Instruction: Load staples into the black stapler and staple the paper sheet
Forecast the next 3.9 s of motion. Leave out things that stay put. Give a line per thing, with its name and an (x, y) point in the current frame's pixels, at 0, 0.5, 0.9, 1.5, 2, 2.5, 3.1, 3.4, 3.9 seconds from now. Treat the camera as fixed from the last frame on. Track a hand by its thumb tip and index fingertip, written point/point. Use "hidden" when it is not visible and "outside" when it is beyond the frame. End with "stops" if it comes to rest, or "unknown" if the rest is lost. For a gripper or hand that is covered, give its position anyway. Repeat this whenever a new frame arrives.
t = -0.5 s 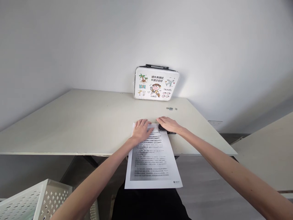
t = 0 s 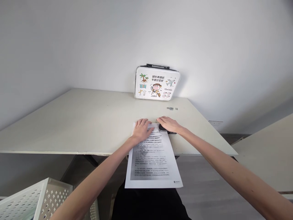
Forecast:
black stapler: (167, 130) (167, 129) (167, 128) (171, 128) (177, 128) (177, 126) (179, 124) (181, 123) (181, 122)
printed paper sheet: (152, 153) (151, 152) (151, 152) (141, 154) (142, 149) (138, 133) (145, 116) (145, 116) (147, 119)
left hand: (153, 128)/(152, 124) (153, 128)/(152, 124) (153, 128)/(152, 123) (146, 127)/(146, 124) (132, 145)/(138, 135) (133, 135)/(135, 122) (143, 117)/(141, 111) (143, 117)/(141, 111) (145, 120)/(144, 114)
right hand: (159, 119)/(157, 123) (159, 120)/(157, 124) (157, 120)/(155, 121) (173, 131)/(174, 128) (180, 130)/(182, 129) (180, 128)/(181, 127) (182, 126)/(183, 126) (184, 124)/(184, 125) (185, 124)/(185, 124)

